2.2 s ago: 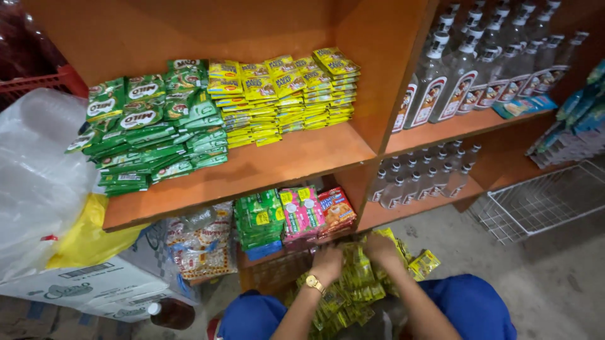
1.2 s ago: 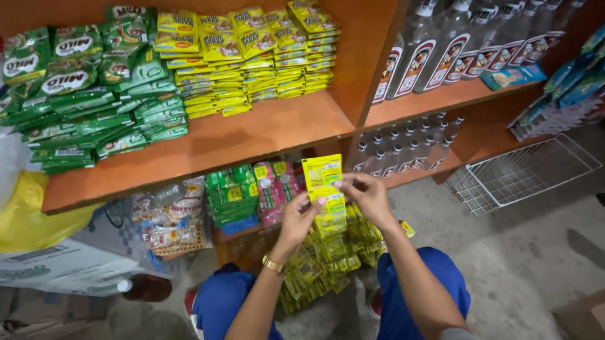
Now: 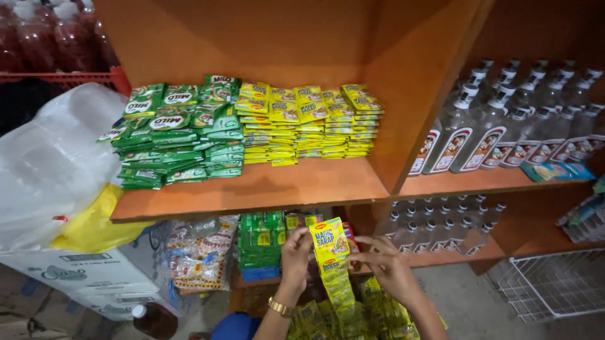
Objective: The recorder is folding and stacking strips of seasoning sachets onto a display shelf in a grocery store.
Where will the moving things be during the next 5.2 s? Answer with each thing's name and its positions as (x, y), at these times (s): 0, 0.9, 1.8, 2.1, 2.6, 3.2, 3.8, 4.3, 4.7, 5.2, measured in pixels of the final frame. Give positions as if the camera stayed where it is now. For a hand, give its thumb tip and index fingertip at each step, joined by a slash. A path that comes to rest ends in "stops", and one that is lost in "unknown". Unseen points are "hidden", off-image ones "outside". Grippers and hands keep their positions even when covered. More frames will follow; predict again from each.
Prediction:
yellow Magic Sarap sachet strip: (334, 262) (355, 274) (365, 255) (376, 256) (370, 249) (368, 248) (367, 251) (384, 245) (391, 243) (384, 255)
left hand: (311, 234)/(315, 231) (346, 250)/(351, 245) (360, 263)/(363, 251) (372, 274)/(376, 267) (368, 269)/(370, 264) (364, 268)/(366, 264) (358, 268)/(362, 265) (369, 279)/(375, 272) (375, 271)/(375, 266) (380, 269)/(373, 255)
right hand: (367, 260)/(353, 251) (361, 247)/(356, 247) (372, 241)/(370, 236) (385, 235)/(382, 229) (374, 248)/(373, 235) (374, 242)/(370, 237) (374, 237)/(370, 231) (404, 224)/(399, 219) (403, 231)/(397, 232) (392, 249)/(384, 256)

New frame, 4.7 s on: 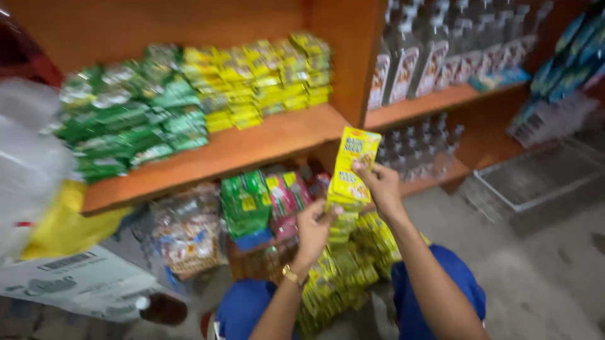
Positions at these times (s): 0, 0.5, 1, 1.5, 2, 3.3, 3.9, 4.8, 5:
yellow Magic Sarap sachet strip: (350, 181) (346, 194) (329, 208) (327, 206) (352, 189) (339, 202) (335, 203) (328, 209) (323, 210)
left hand: (340, 210)/(339, 206) (343, 205)/(334, 195) (323, 202)/(318, 195) (320, 200)/(316, 194) (345, 221)/(347, 213) (319, 195)/(330, 188) (341, 209)/(341, 197) (322, 201)/(325, 198) (315, 198)/(319, 195)
right hand: (358, 168)/(354, 170) (353, 188)/(349, 196) (351, 198)/(350, 205) (331, 209)/(329, 194) (358, 181)/(358, 172) (348, 203)/(338, 187) (351, 178)/(339, 179) (354, 187)/(349, 166) (341, 208)/(323, 189)

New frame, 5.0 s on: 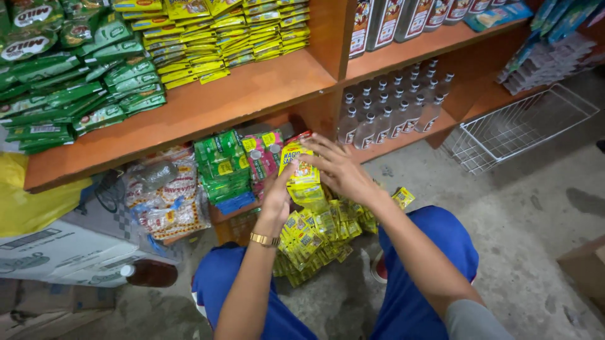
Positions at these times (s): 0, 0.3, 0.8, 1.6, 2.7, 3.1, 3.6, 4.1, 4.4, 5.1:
yellow Magic Sarap sachet strip: (302, 176) (303, 180) (305, 175) (308, 174) (322, 185) (298, 165) (310, 177) (323, 180) (337, 166) (308, 188)
left hand: (294, 163)/(299, 158) (286, 161)/(301, 159) (294, 164)/(287, 153) (294, 161)/(294, 154) (298, 164)/(318, 164) (293, 163)/(295, 152) (309, 167)/(311, 157) (325, 176)/(324, 165) (336, 182)/(334, 174) (295, 166)/(303, 163)
right hand: (322, 174)/(302, 153) (318, 171)/(308, 153) (317, 168)/(313, 151) (305, 177)/(305, 154) (324, 164)/(324, 143) (328, 181)/(302, 166) (323, 152)/(312, 147) (319, 153)/(317, 151) (341, 135)/(339, 133) (329, 186)/(299, 166)

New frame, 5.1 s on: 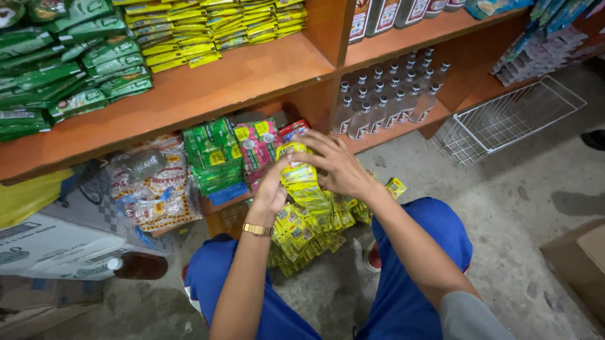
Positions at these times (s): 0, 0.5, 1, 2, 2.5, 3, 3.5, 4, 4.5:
yellow Magic Sarap sachet strip: (301, 177) (303, 180) (314, 172) (322, 184) (324, 170) (324, 168) (325, 178) (291, 159) (268, 159)
left hand: (287, 155)/(296, 151) (304, 156)/(307, 157) (313, 166)/(302, 142) (327, 167)/(321, 150) (329, 174)/(321, 148) (323, 168)/(320, 152) (326, 182)/(323, 151) (288, 144)/(277, 129) (235, 135)/(228, 128)
right hand: (323, 175)/(292, 154) (323, 155)/(321, 132) (326, 152)/(320, 136) (326, 133)/(310, 127) (314, 149)/(317, 126) (312, 160)/(322, 113) (311, 174)/(313, 126) (316, 140)/(304, 137) (320, 175)/(304, 155)

